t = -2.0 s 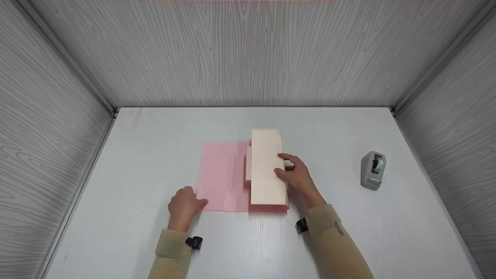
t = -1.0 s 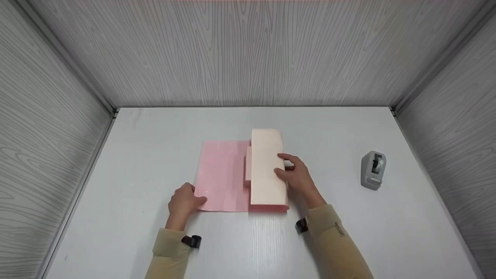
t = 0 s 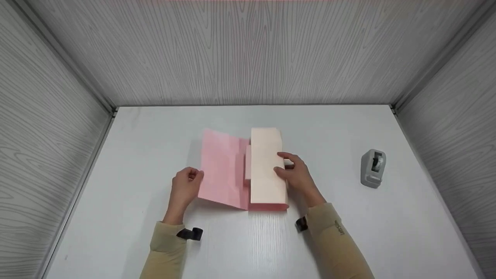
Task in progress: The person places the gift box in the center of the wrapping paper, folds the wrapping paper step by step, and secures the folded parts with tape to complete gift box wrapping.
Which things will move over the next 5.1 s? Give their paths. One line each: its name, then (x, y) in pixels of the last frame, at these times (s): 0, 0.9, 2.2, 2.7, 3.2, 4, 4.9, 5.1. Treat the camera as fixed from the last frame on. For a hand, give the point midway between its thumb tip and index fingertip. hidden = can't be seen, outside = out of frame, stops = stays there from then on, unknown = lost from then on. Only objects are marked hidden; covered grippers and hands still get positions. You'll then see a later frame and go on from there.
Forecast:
pink wrapping paper: (245, 170) (259, 167) (264, 167) stops
left hand: (199, 170) (234, 162) (260, 167) (261, 167) (263, 168) (257, 170) (260, 175) (256, 167)

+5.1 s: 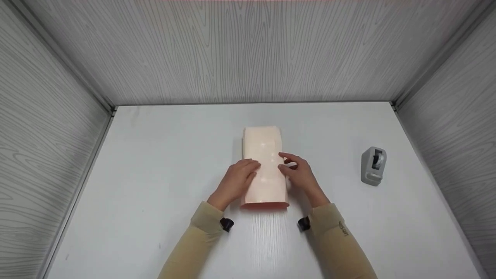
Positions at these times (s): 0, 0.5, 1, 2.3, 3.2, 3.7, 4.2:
right hand: (276, 156) (276, 156) (275, 156) (273, 157) (273, 153) (273, 153) (299, 154)

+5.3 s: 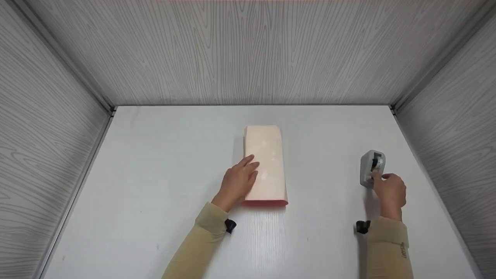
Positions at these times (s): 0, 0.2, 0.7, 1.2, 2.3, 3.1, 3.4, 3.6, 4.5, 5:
piece of clear tape: hidden hidden (375, 174) (376, 174) (374, 181) (373, 185) (373, 184) (374, 184) (363, 185) (319, 176)
right hand: (377, 171) (376, 172) (376, 171) (377, 169) (371, 180) (371, 184) (372, 183) (372, 183) (359, 183) (315, 175)

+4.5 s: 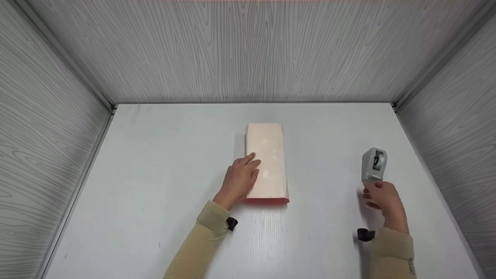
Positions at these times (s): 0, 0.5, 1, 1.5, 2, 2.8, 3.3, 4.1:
piece of clear tape: (365, 183) (321, 174) (293, 161) (280, 150) (276, 151) (276, 154) stops
right hand: (361, 181) (317, 173) (288, 163) (278, 149) (274, 148) (275, 151) (278, 149) (287, 155)

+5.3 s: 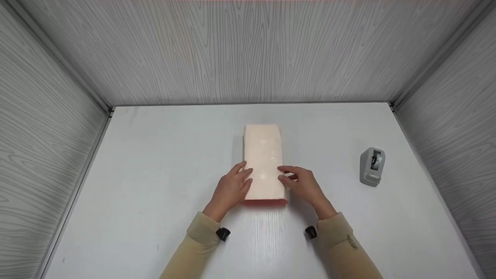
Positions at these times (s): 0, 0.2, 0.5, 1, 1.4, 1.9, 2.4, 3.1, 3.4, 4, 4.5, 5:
left hand: (248, 170) (249, 168) (250, 164) (249, 165) (248, 163) (251, 159) (250, 159) (248, 159) (247, 160) (252, 160) stops
right hand: (275, 169) (274, 167) (274, 164) (275, 164) (275, 163) (275, 161) (269, 161) stops

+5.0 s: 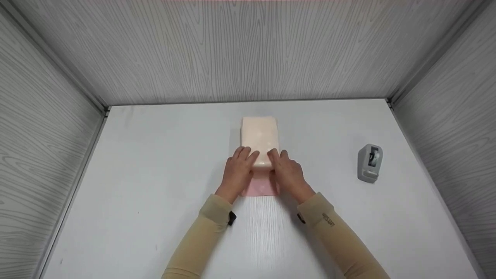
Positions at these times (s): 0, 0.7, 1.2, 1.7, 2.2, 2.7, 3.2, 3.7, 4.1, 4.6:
right hand: (268, 156) (268, 156) (268, 156) (266, 158) (267, 159) (270, 157) (277, 167) (278, 169) (280, 174) (280, 179)

